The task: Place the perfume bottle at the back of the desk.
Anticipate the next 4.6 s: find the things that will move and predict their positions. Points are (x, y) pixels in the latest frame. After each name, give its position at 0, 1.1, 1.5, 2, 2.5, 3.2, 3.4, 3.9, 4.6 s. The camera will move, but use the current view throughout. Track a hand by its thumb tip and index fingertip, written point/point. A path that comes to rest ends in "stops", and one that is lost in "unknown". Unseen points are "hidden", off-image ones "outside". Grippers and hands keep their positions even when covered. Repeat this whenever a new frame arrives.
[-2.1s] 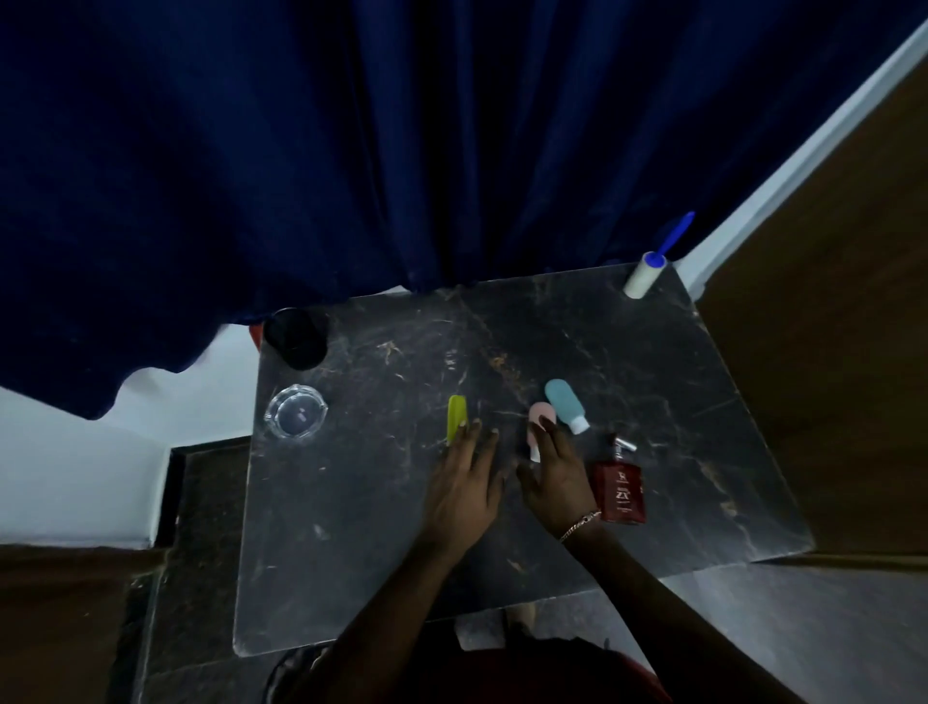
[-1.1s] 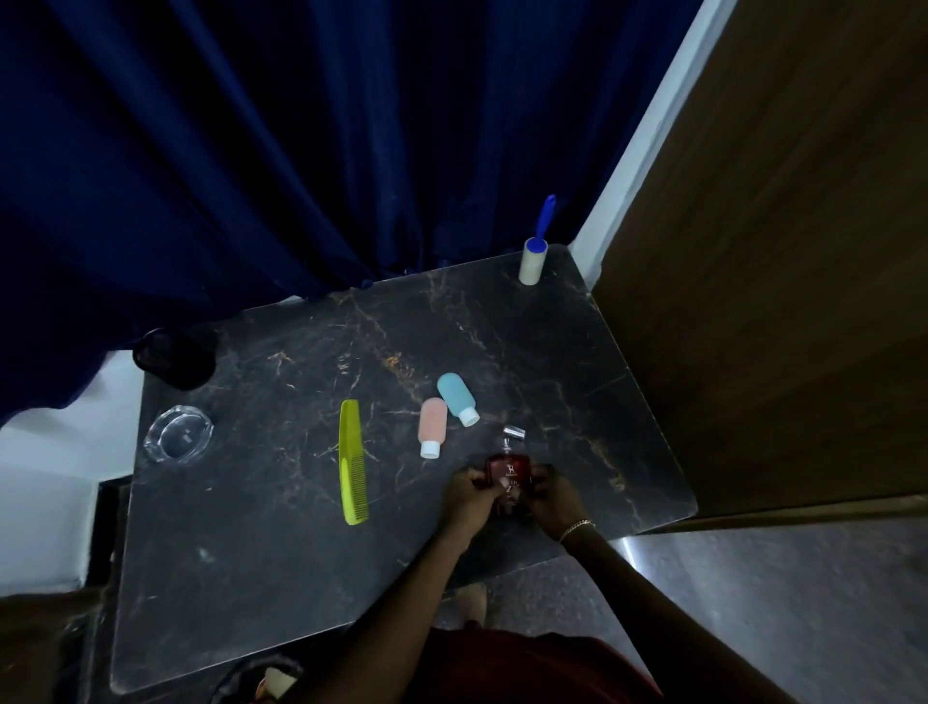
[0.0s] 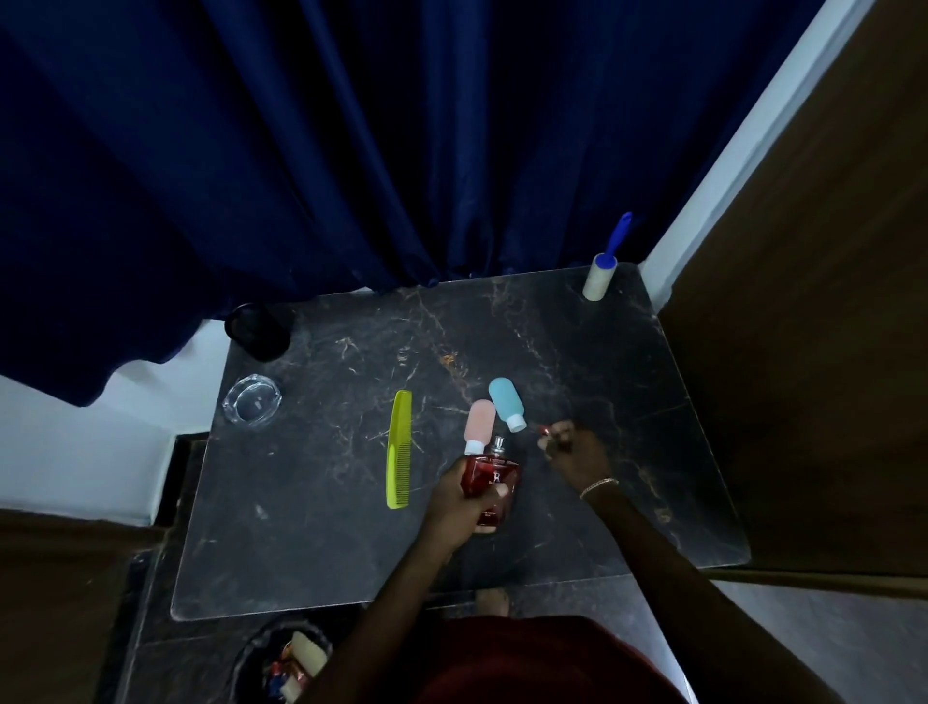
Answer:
red glass perfume bottle: (490, 488) (467, 507) (456, 500) (412, 468) (366, 410) (326, 326) (322, 322) stops
silver perfume cap with red top: (550, 433) (488, 463) (472, 447) (406, 415) (363, 372) (321, 305) (316, 302) stops
left hand: (506, 486)/(493, 461) (485, 511)/(475, 480) (478, 497)/(464, 467) (416, 461)/(411, 437) (373, 412)/(368, 398) (326, 331)/(319, 322) (321, 326)/(315, 316) stops
right hand: (548, 445)/(556, 443) (490, 474)/(481, 454) (468, 466)/(458, 430) (433, 480)/(433, 456) (381, 427)/(380, 401) (338, 335)/(337, 317) (334, 329)/(330, 311) (340, 333)/(336, 314) (340, 332)/(341, 318)

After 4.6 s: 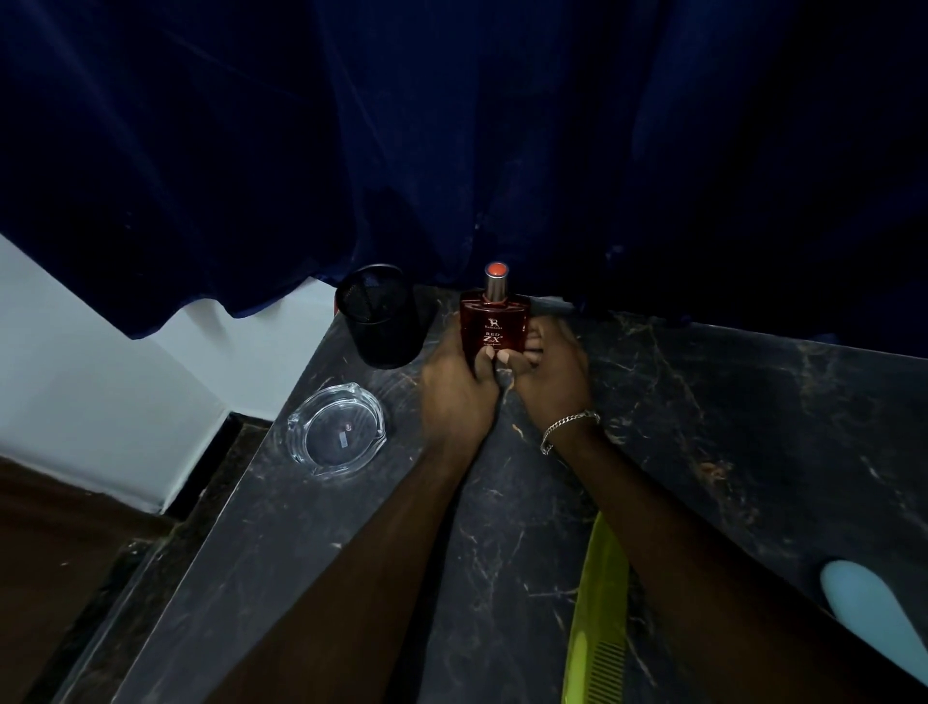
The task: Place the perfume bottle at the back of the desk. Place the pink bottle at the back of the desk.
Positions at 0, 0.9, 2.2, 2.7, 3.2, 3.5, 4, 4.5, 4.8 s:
pink squeeze bottle: (828, 663) (828, 663) (828, 663) (825, 688) (775, 655) (663, 583) (510, 432) (480, 406) (476, 405)
left hand: (485, 349)/(473, 319) (486, 427)/(461, 378) outside outside outside/(727, 674) (645, 658)/(628, 616) (485, 474)/(486, 447) (457, 426)/(455, 400) (458, 427)/(451, 398)
right hand: (508, 355)/(517, 332) (536, 420)/(572, 348) outside outside outside (684, 666)/(699, 641) (515, 483)/(527, 457) (510, 433)/(502, 406) (503, 428)/(502, 399)

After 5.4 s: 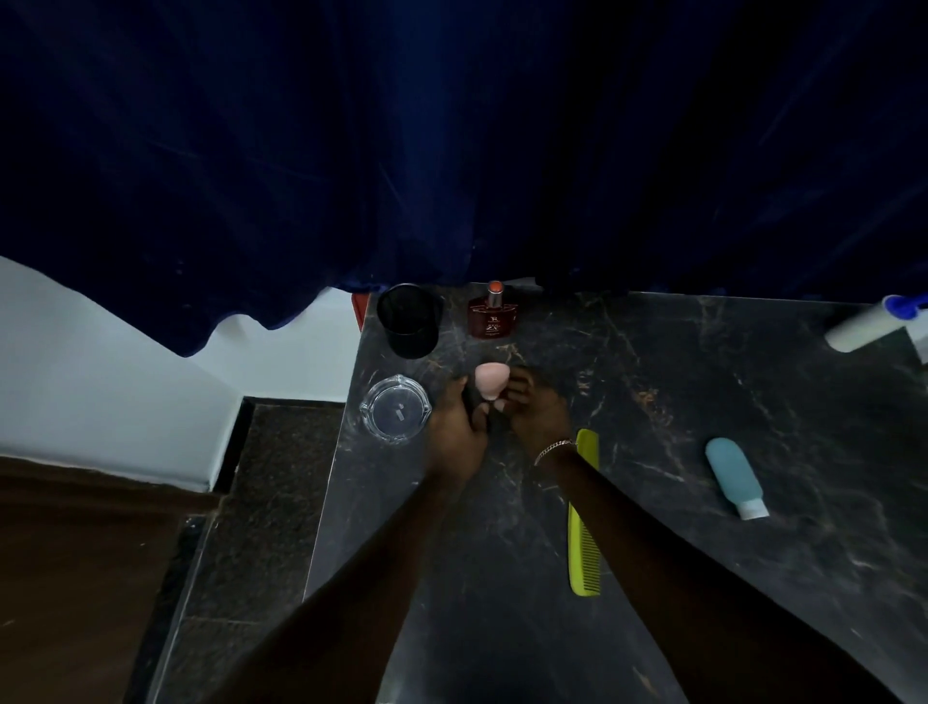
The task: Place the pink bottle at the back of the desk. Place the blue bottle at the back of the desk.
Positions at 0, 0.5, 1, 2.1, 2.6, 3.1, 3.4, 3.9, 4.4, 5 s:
light blue squeeze bottle: (735, 476) (735, 476) (735, 476) (737, 474) (723, 475) (634, 448) (573, 441) (487, 435) (478, 440) (479, 441)
left hand: (479, 409)/(468, 382) (515, 479)/(499, 427) (631, 512)/(615, 452) (757, 480)/(725, 452) (741, 488)/(718, 459) (639, 465)/(623, 445) (578, 457)/(561, 442) (482, 457)/(471, 435) (468, 455)/(460, 435) (470, 475)/(458, 435)
right hand: (500, 413)/(506, 381) (548, 476)/(571, 425) (669, 514)/(695, 463) (762, 483)/(756, 471) (743, 486)/(737, 468) (648, 462)/(643, 442) (582, 460)/(579, 440) (507, 445)/(506, 444) (495, 453)/(491, 430) (497, 474)/(501, 430)

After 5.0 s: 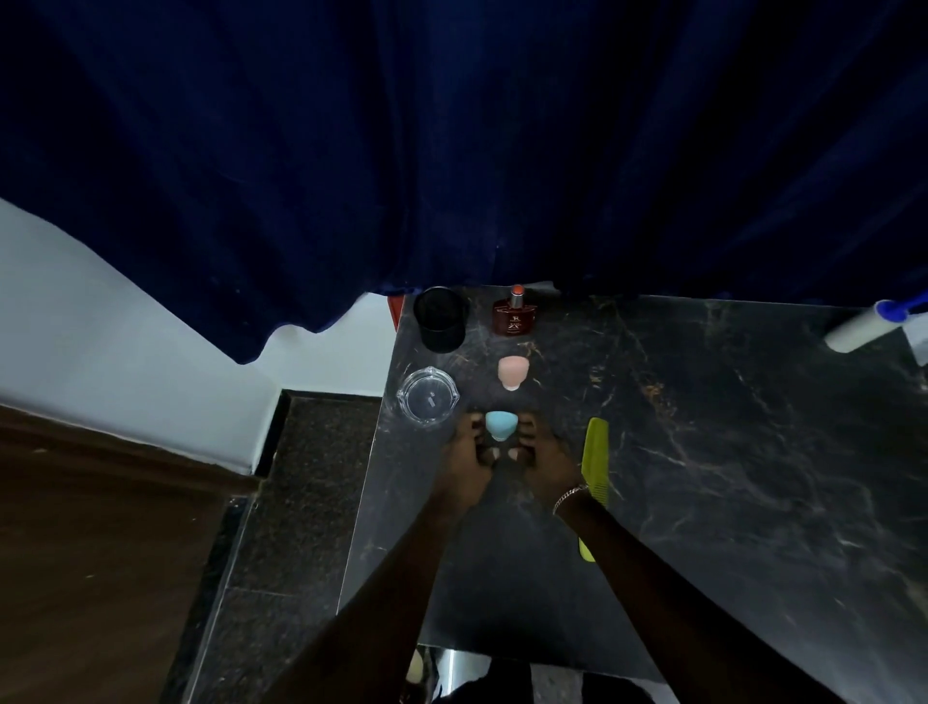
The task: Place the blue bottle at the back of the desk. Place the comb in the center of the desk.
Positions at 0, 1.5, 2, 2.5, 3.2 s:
yellow-green comb: (593, 486) (611, 455) (606, 435) (591, 385) (576, 381)
left hand: (492, 454)/(483, 419) (582, 450)/(596, 469) (606, 443)/(598, 423) (600, 387)/(591, 377) (580, 388)/(570, 377)
right hand: (516, 453)/(520, 416) (627, 487)/(622, 474) (643, 439)/(653, 403) (604, 394)/(605, 367) (586, 392)/(579, 370)

